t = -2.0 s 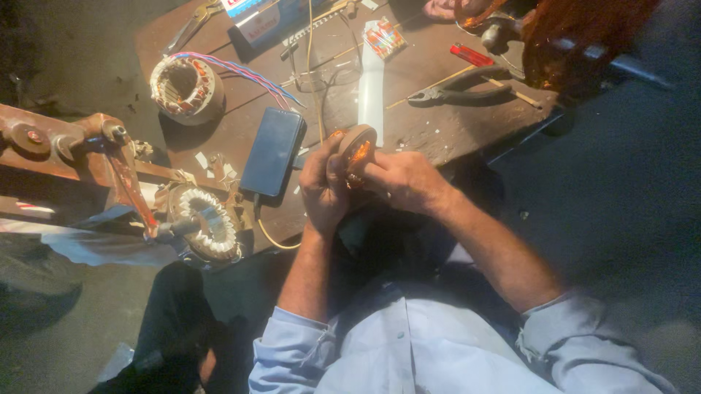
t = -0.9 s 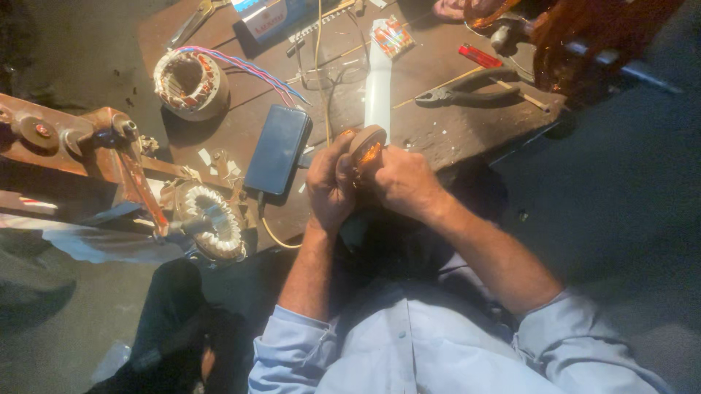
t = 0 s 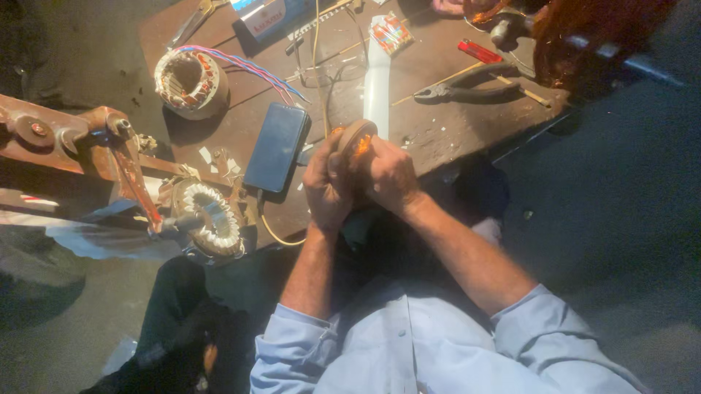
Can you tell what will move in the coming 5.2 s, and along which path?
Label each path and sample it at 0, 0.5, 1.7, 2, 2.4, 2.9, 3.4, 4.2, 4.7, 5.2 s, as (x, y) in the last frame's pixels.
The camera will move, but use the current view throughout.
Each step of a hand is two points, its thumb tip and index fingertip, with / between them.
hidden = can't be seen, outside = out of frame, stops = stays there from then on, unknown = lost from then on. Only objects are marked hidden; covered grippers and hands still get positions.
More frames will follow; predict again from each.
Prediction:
small stator ring with copper coils: (356, 144) (364, 147) (359, 142) (358, 141) (360, 138) (375, 138) (379, 151) (390, 139) (395, 128) (391, 143)
left hand: (338, 155)/(340, 132) (346, 153)/(348, 130) (342, 149)/(343, 126) (342, 149)/(343, 126) (351, 151)/(345, 128) (378, 168)/(370, 131) (378, 168)/(359, 134) (360, 213)/(346, 184) (394, 198)/(400, 186) (393, 222)/(395, 218)
right hand: (359, 163)/(363, 155) (369, 179)/(355, 161) (364, 157)/(364, 159) (360, 161)/(358, 146) (357, 116)/(371, 94) (384, 156)/(388, 118) (393, 135)/(387, 118) (409, 112)/(402, 106) (406, 108)/(404, 96) (399, 138)/(391, 119)

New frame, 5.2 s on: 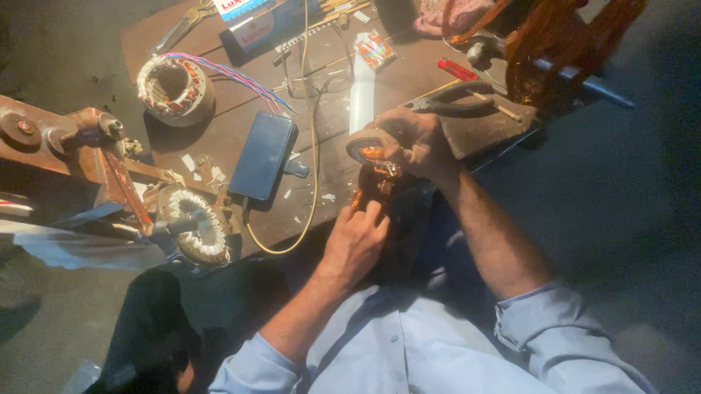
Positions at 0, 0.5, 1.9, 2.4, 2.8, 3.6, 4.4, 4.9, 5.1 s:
small stator ring with copper coils: (375, 153) (373, 156) (376, 157) (378, 154) (379, 145) (372, 140) (368, 138) stops
left hand: (377, 231)/(378, 228) (399, 214)/(373, 196) (396, 183)/(385, 179) (375, 198)/(368, 181) (377, 182)/(363, 162) (367, 170)/(362, 162) (377, 161)/(371, 154) (381, 152)/(371, 149) (383, 155)/(371, 150)
right hand: (384, 149)/(375, 130) (381, 146)/(375, 133) (388, 150)/(385, 133) (388, 139)/(383, 126) (391, 127)/(389, 114) (374, 131)/(380, 113) (363, 130)/(375, 118) stops

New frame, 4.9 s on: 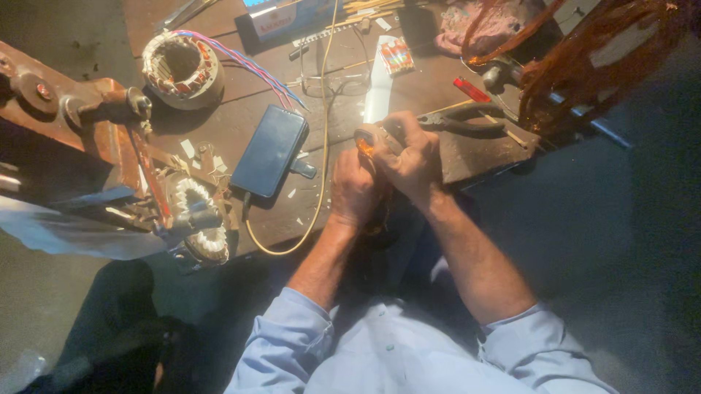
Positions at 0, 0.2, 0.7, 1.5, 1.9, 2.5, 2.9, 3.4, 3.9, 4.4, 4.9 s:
left hand: (384, 161)/(375, 157) (386, 164)/(375, 157) (386, 166)/(381, 155) (370, 179)/(361, 154) (371, 167)/(370, 162) (390, 160)/(385, 151) (394, 150)/(389, 144) (365, 165)/(354, 143) (356, 161)/(363, 146) (355, 175)/(357, 160) (347, 168)/(331, 134)
right hand: (375, 135)/(386, 125) (371, 138)/(384, 127) (361, 137)/(377, 129) (383, 123)/(391, 111) (377, 127)/(386, 116) (373, 124)/(381, 114) (374, 128)/(381, 116) (373, 125)/(382, 110) (370, 117)/(381, 106) (370, 123)/(380, 110) (381, 126)/(390, 118)

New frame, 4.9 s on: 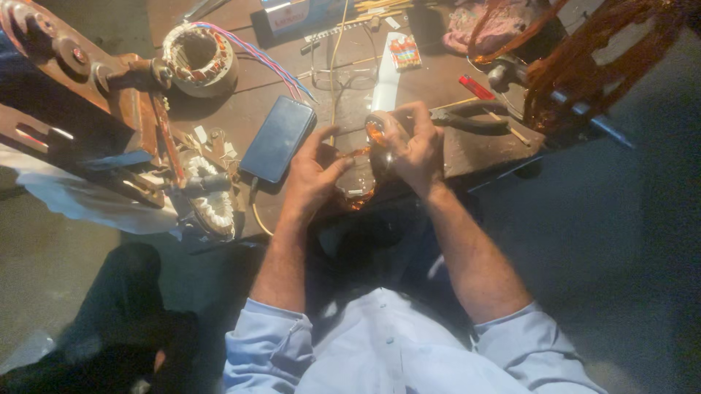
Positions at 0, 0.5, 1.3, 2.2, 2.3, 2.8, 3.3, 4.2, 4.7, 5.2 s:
small stator ring with copper coils: (381, 140) (390, 155) (391, 152) (390, 148) (390, 147) (384, 146) (387, 153) (387, 155) (387, 159) (389, 162)
left hand: (352, 162)/(338, 129) (321, 159)/(288, 138) (399, 148)/(379, 107) (395, 127)/(365, 82) (390, 130)/(357, 87) (370, 117)/(346, 89) (379, 131)/(365, 95) (383, 131)/(380, 115) (395, 134)/(388, 111) (398, 138)/(389, 117)
right hand: (386, 121)/(396, 114) (410, 142)/(417, 132) (407, 177)/(410, 146) (385, 157)/(399, 153) (378, 159)/(398, 153) (388, 174)/(405, 158) (390, 157)/(388, 144) (410, 180)/(421, 159) (390, 183)/(392, 185) (387, 196)/(393, 172)

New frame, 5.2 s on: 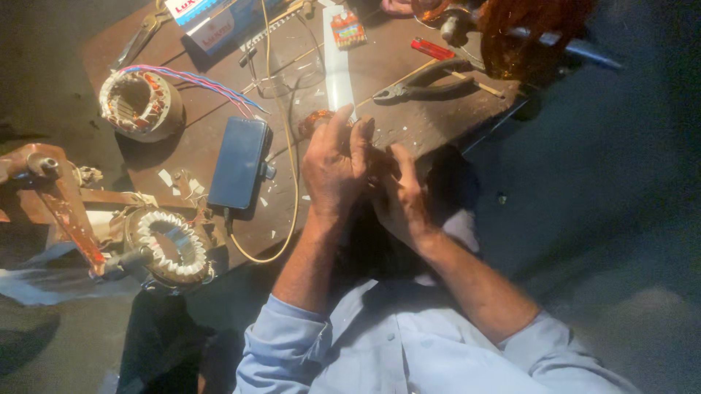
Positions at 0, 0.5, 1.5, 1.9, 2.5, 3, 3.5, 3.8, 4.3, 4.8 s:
small stator ring with copper coils: (364, 151) (361, 149) (358, 147) (357, 145) (361, 145) (353, 141) (360, 146) (362, 147) (356, 146) (357, 143)
left hand: (363, 125)/(349, 105) (355, 125)/(345, 109) (353, 128)/(332, 101) (351, 124)/(327, 99) (356, 125)/(338, 99) (341, 122)/(329, 101) (353, 126)/(339, 102) (356, 125)/(343, 103) (347, 130)/(337, 111) (347, 128)/(336, 108)
right hand: (373, 184)/(371, 160) (364, 173)/(359, 159) (346, 155)/(346, 148) (344, 144)/(347, 137) (363, 165)/(364, 139) (348, 157)/(354, 150) (364, 164)/(380, 165) (363, 168)/(367, 161) (360, 155)/(369, 163) (374, 166)/(370, 160)

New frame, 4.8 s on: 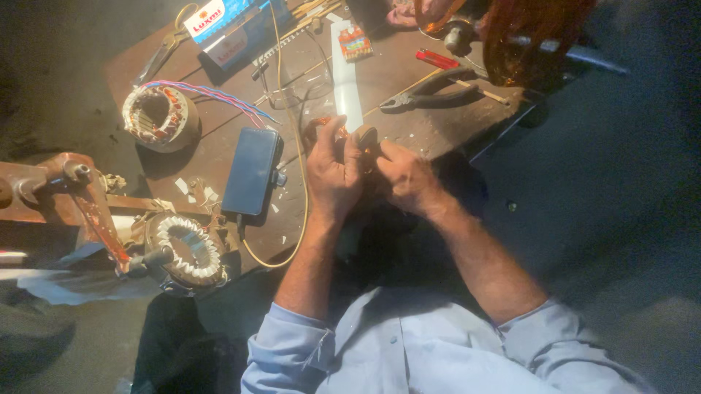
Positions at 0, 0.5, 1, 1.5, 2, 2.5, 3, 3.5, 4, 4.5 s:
left hand: (355, 136)/(344, 117) (354, 134)/(350, 125) (346, 131)/(339, 122) (337, 151)/(333, 133) (346, 181)/(335, 153) (364, 258)/(365, 247) (348, 252)/(355, 253) (393, 230)/(373, 194) (345, 222)/(344, 199) (378, 172)/(377, 171)
right hand: (382, 174)/(378, 168) (362, 167)/(368, 168) (379, 175)/(371, 141) (366, 188)/(362, 125) (372, 146)/(359, 137) (365, 126)/(367, 113) (358, 129)/(358, 118) (350, 146)/(346, 135) (346, 147)/(342, 136) (348, 143)/(343, 130)

